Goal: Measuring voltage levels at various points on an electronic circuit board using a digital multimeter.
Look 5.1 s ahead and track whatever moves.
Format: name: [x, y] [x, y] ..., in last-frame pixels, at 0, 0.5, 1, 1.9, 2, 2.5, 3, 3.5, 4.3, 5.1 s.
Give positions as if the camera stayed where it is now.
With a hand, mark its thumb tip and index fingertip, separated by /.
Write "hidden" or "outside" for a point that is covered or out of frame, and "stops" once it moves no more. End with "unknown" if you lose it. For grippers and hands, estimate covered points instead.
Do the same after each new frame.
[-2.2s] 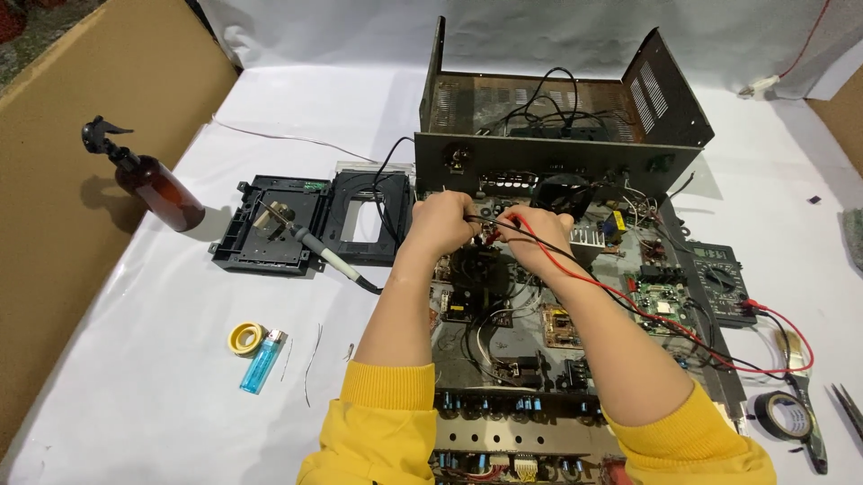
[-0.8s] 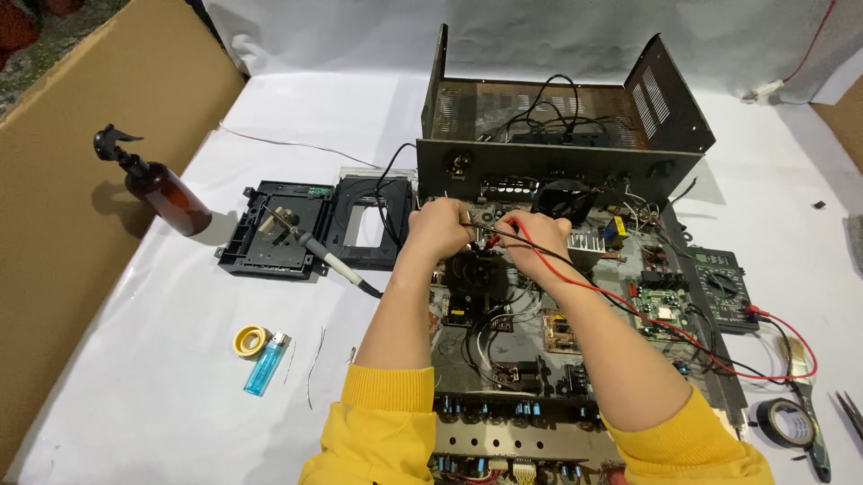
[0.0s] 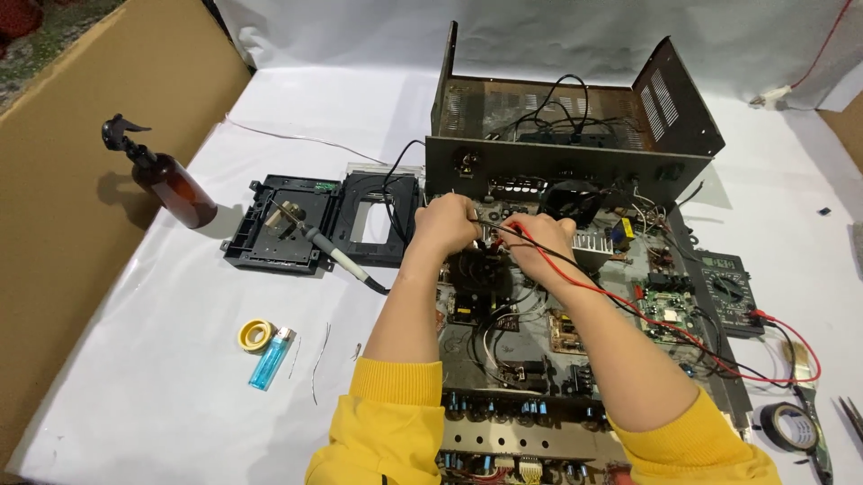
red multimeter probe with lead: [500, 237] [493, 233] [485, 237] [494, 226] [494, 225] [486, 225] [486, 227] [486, 227] [481, 229] [475, 223]
black multimeter probe with lead: [479, 222] [467, 207] [450, 231] [458, 214] [457, 215] [458, 214] [458, 214] [454, 212] [450, 215] [446, 210]
left hand: [472, 231]/[475, 230] [463, 216]/[465, 218] [456, 237]/[454, 232] [458, 219]/[461, 215] [457, 220]/[460, 215] [460, 219]/[461, 215] [458, 219]/[461, 214] [456, 217]/[457, 211] [451, 219]/[454, 216] [446, 216]/[449, 209]
right hand: [506, 225]/[501, 235] [506, 221]/[501, 222] [498, 224]/[493, 225] [505, 220]/[499, 218] [505, 220]/[497, 217] [499, 220]/[491, 216] [501, 219]/[492, 216] [500, 222]/[493, 218] [494, 224]/[485, 218] [482, 217]/[492, 237]

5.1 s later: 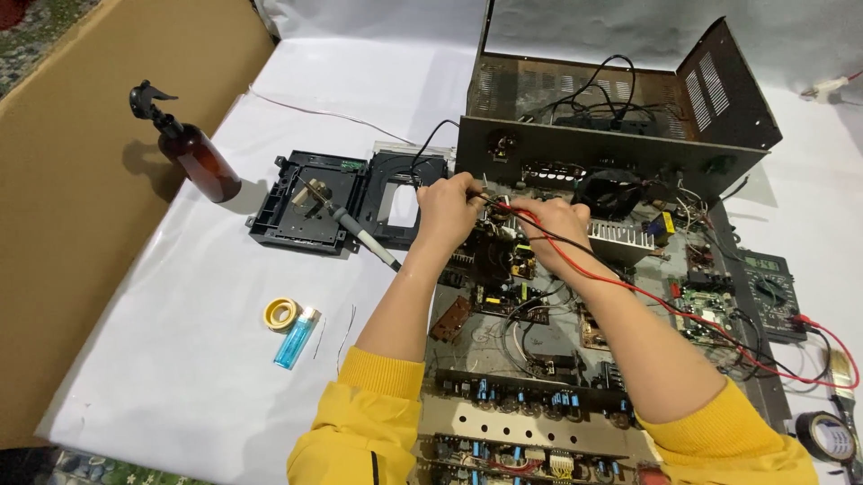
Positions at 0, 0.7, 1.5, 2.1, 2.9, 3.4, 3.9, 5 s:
red multimeter probe with lead: [508, 209] [512, 209] [503, 228] [503, 229] [496, 233] stops
black multimeter probe with lead: [476, 194] [475, 197] [479, 220] [482, 216] [477, 224] [481, 221] [466, 223] [463, 226]
left hand: [476, 200]/[478, 193] [475, 202]/[477, 195] [480, 225]/[479, 220] [482, 223]/[482, 217] [476, 231]/[470, 227] [484, 227]/[477, 223] [470, 229]/[460, 225] [464, 231]/[460, 228]
right hand: [517, 203]/[525, 224] [525, 205]/[523, 206] [516, 220]/[511, 220] [515, 220]/[516, 229] [504, 225]/[497, 222] [505, 227]/[501, 225] [507, 221]/[505, 225] [503, 228]/[498, 226]

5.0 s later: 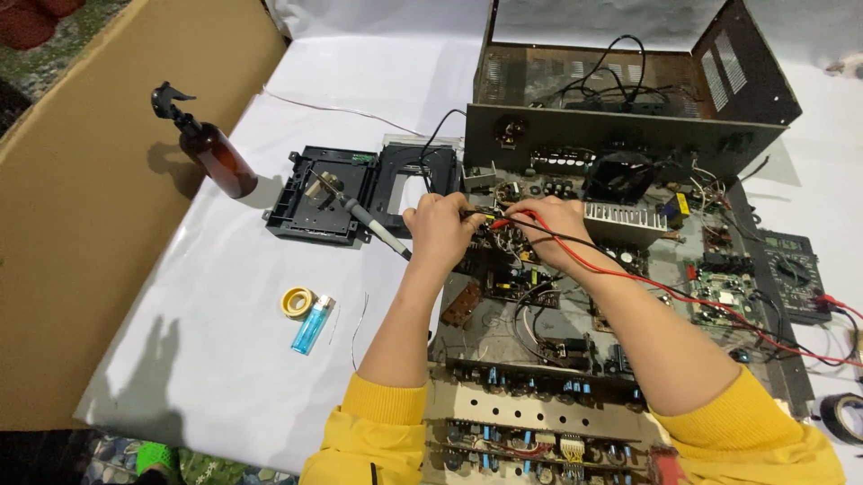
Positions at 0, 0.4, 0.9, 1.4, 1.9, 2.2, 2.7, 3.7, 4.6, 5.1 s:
red multimeter probe with lead: [503, 222] [507, 220] [501, 225] [503, 225] [490, 229] [490, 231] [489, 230] [487, 225] stops
black multimeter probe with lead: [473, 212] [469, 213] [473, 219] [463, 216] [460, 224] [455, 226] [452, 224] [449, 223] [446, 220] [443, 218]
left hand: [474, 217]/[470, 214] [472, 218]/[467, 214] [477, 223]/[472, 219] [469, 223]/[463, 218] [465, 231]/[461, 225] [458, 231]/[456, 226] [453, 231]/[453, 224] [452, 228]/[450, 221] [454, 224]/[449, 218] [453, 217]/[447, 213]
right hand: [514, 212]/[509, 211] [517, 203]/[513, 209] [508, 212]/[508, 214] [509, 213]/[509, 215] [496, 217]/[503, 229] [494, 226]/[492, 227] [493, 228]/[487, 227] [496, 221]/[491, 218] [497, 220]/[489, 219] [501, 215]/[494, 214]

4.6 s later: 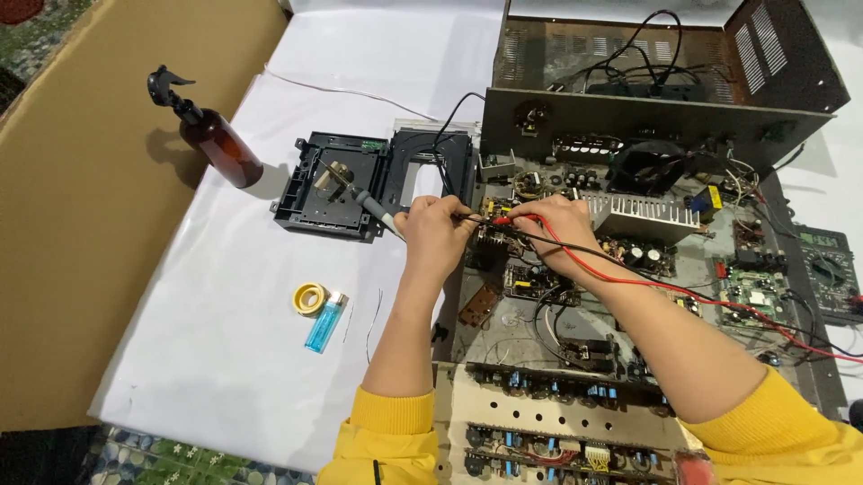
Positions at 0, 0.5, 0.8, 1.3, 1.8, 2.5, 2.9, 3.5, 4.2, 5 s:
red multimeter probe with lead: [506, 220] [511, 216] [506, 214] [507, 216] [530, 216] [520, 222] [537, 226] [533, 222] [519, 204] [522, 206]
black multimeter probe with lead: [464, 217] [462, 216] [459, 214] [459, 211] [473, 213] [473, 218] [484, 227] [484, 225] [489, 208] [489, 211]
left hand: [472, 221]/[467, 215] [471, 214]/[465, 210] [472, 214]/[465, 211] [470, 211]/[463, 209] [484, 218]/[477, 214] [484, 222]/[478, 217] [494, 236]/[492, 231] [490, 236]/[492, 227] [488, 217]/[487, 210] [489, 215]/[489, 209]
right hand: [518, 217]/[509, 216] [522, 213]/[515, 211] [521, 209]/[513, 208] [519, 212]/[512, 210] [536, 195]/[534, 207] [525, 210]/[524, 216] [542, 192]/[542, 211] [542, 192]/[536, 210] [533, 207]/[521, 199] [536, 194]/[535, 217]

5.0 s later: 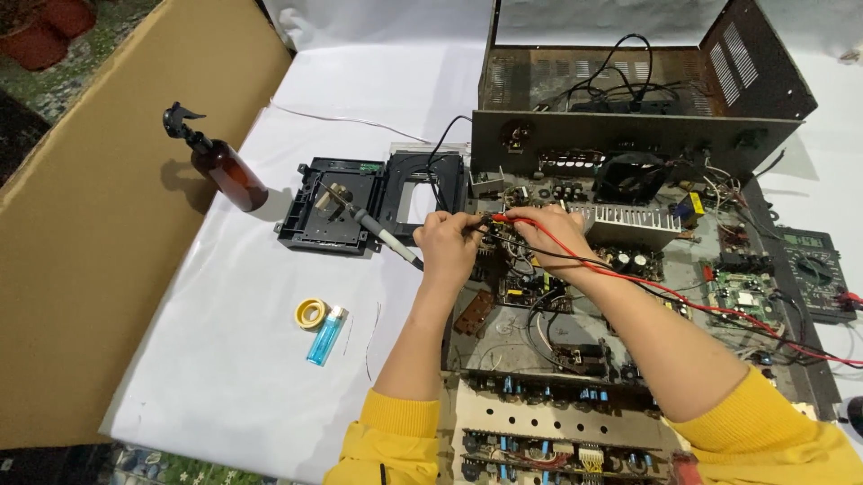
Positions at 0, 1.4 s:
red multimeter probe with lead: [503, 218] [518, 255]
black multimeter probe with lead: [476, 225] [492, 264]
left hand: [477, 229]/[477, 223] [493, 273]/[492, 274]
right hand: [515, 206]/[516, 228] [516, 223]/[525, 246]

